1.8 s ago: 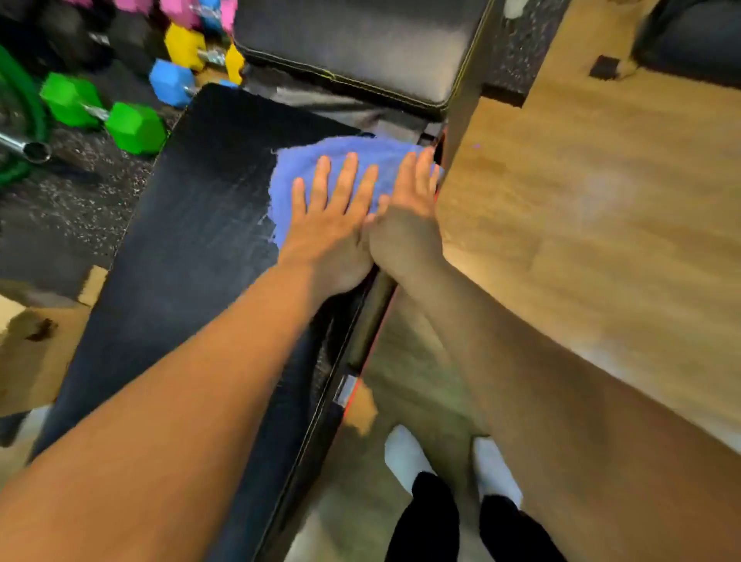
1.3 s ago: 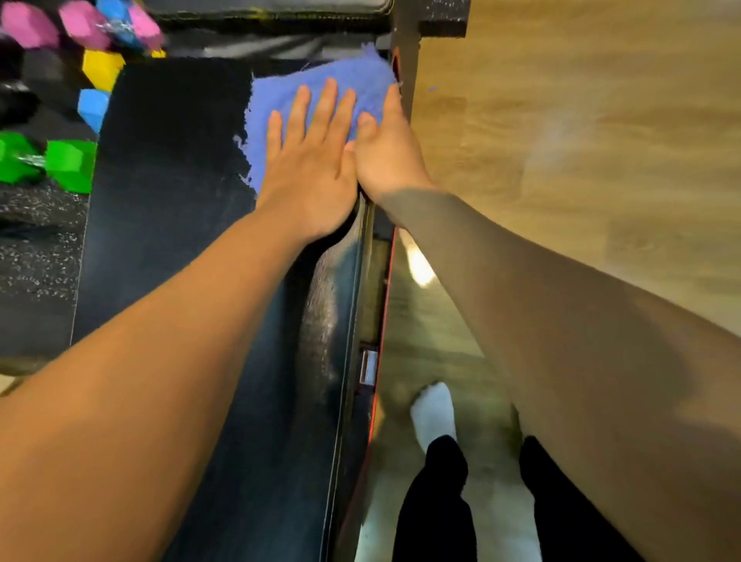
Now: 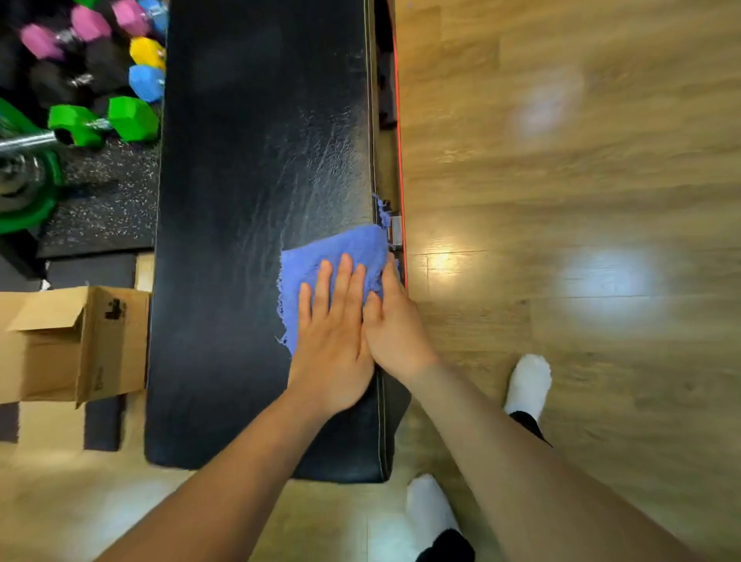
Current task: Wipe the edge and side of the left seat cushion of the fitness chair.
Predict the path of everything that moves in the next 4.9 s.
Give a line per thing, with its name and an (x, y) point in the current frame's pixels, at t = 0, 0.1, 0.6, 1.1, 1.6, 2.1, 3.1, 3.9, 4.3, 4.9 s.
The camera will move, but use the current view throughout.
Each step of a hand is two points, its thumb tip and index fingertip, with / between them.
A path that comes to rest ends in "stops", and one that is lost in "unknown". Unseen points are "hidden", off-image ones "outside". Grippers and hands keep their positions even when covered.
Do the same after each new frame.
blue cleaning cloth: (336, 284) (337, 320) (341, 443) (358, 452) (324, 445) (190, 450) (217, 432) (167, 351) (183, 173) (199, 160)
left hand: (364, 311)/(355, 265) (363, 351)/(356, 302) (369, 493)/(368, 430) (398, 503)/(369, 446) (370, 504)/(321, 473) (137, 494)/(186, 446) (176, 460)/(203, 451) (117, 320)/(171, 335) (162, 136)/(174, 171) (211, 177)/(173, 187)
right hand: (368, 288)/(383, 248) (372, 327)/(388, 282) (378, 466)/(383, 408) (404, 470)/(397, 485) (321, 466)/(313, 417) (198, 459)/(154, 427) (243, 452)/(183, 425) (171, 352)/(160, 335) (187, 167)/(140, 148) (200, 142)/(175, 120)

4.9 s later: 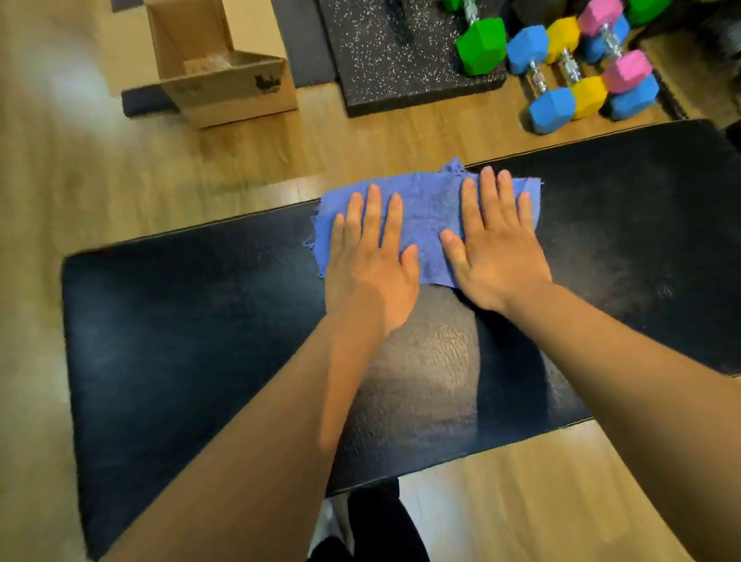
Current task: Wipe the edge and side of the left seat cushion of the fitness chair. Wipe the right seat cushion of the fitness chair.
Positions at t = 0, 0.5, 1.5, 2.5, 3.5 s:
blue cleaning cloth: (426, 226) (142, 344) (475, 370) (703, 182) outside
left hand: (408, 247)/(389, 200) (121, 397)/(92, 352) (483, 393)/(453, 343) (737, 203)/(698, 158) outside
right hand: (445, 232)/(470, 183) (151, 341)/(166, 276) (496, 372)/(478, 316) (739, 200)/(730, 168) outside

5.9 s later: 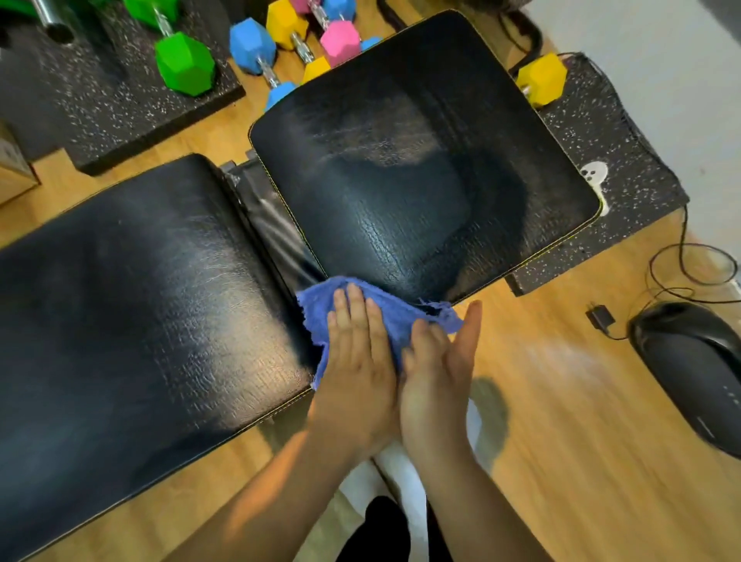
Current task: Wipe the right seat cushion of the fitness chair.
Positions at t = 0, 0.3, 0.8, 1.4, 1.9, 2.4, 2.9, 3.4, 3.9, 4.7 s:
blue cleaning cloth: hidden (446, 252) (351, 128) (369, 160) (356, 177) (348, 167) (359, 205) (376, 256) (407, 258) (446, 239)

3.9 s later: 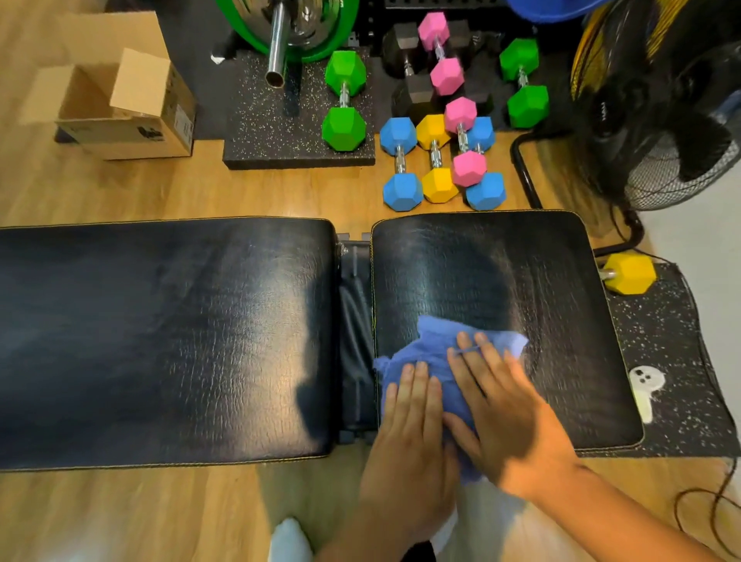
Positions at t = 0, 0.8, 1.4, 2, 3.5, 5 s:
blue cleaning cloth: (449, 388) (489, 389) (476, 274) (507, 249) (564, 385) (497, 215)
left hand: (448, 442)/(432, 384) (504, 478)/(471, 401) (502, 298)/(478, 245) (526, 254)/(525, 217) (596, 410)/(600, 352) (504, 198)/(491, 211)
right hand: (447, 411)/(458, 350) (491, 427)/(502, 369) (490, 251)/(503, 217) (540, 223)/(570, 207) (608, 388)/(616, 369) (500, 193)/(509, 200)

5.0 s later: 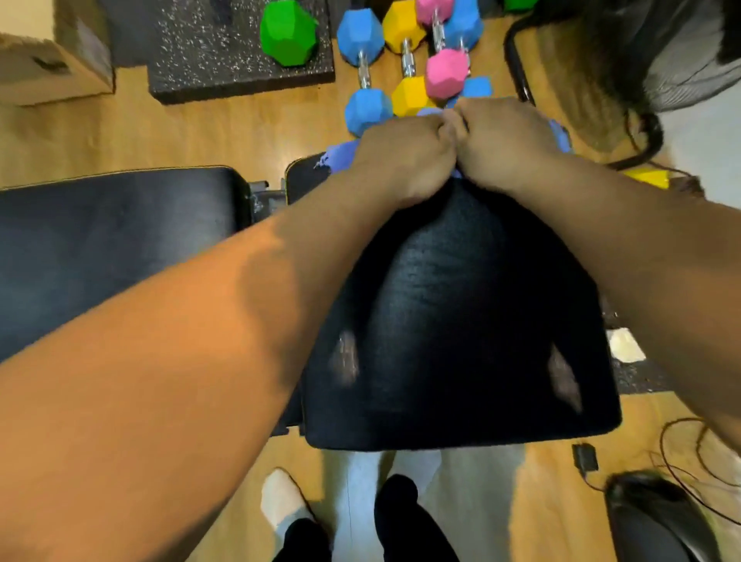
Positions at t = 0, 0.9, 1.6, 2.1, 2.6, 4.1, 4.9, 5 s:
blue cleaning cloth: (446, 141) (508, 387) (320, 396) (380, 390) (445, 285) (352, 382) (338, 178) (371, 166)
left hand: (447, 117)/(438, 136) (512, 447)/(526, 413) (311, 454)/(323, 417) (402, 442)/(392, 417) (455, 313)/(446, 254) (359, 437)/(342, 380) (352, 176)/(330, 132) (395, 153)/(380, 115)
right hand: (446, 109)/(465, 117) (551, 431)/(584, 397) (352, 422)/(334, 383) (442, 418)/(420, 370) (496, 291)/(516, 223) (371, 412)/(377, 342) (347, 167)/(348, 130) (392, 149)/(393, 123)

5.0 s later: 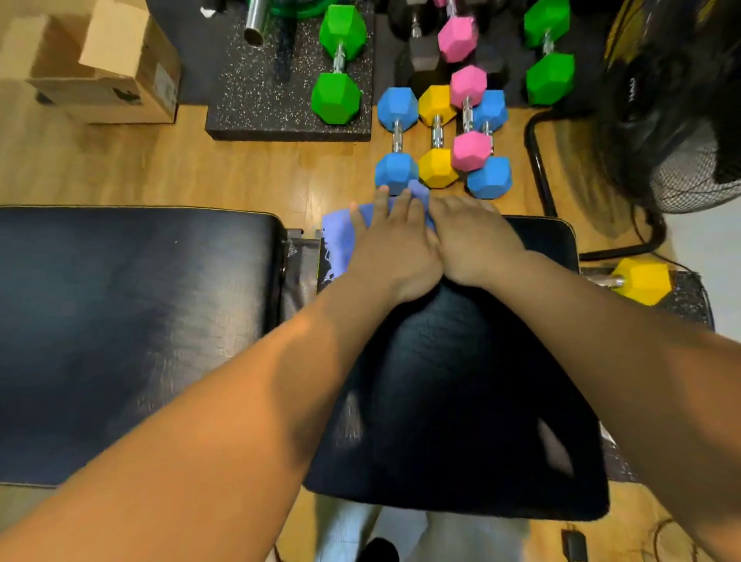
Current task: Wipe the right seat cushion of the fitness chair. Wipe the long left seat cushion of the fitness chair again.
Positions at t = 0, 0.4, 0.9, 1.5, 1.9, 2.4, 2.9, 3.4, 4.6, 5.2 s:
blue cleaning cloth: (399, 232) (526, 267) (514, 446) (493, 497) (456, 535) (418, 415) (430, 255) (522, 366) (126, 464) (63, 421)
left hand: (423, 226)/(413, 191) (577, 279)/(571, 235) (521, 461)/(505, 427) (471, 471)/(464, 473) (381, 471)/(384, 457) (377, 459)/(396, 380) (403, 275)/(399, 224) (427, 421)/(428, 355) outside outside
right hand: (421, 221)/(424, 199) (557, 283)/(565, 261) (567, 481)/(663, 464) (490, 518)/(531, 539) outside (400, 416)/(412, 358) (413, 256)/(415, 209) (503, 360)/(516, 308) (115, 496)/(90, 456) (44, 437)/(25, 399)

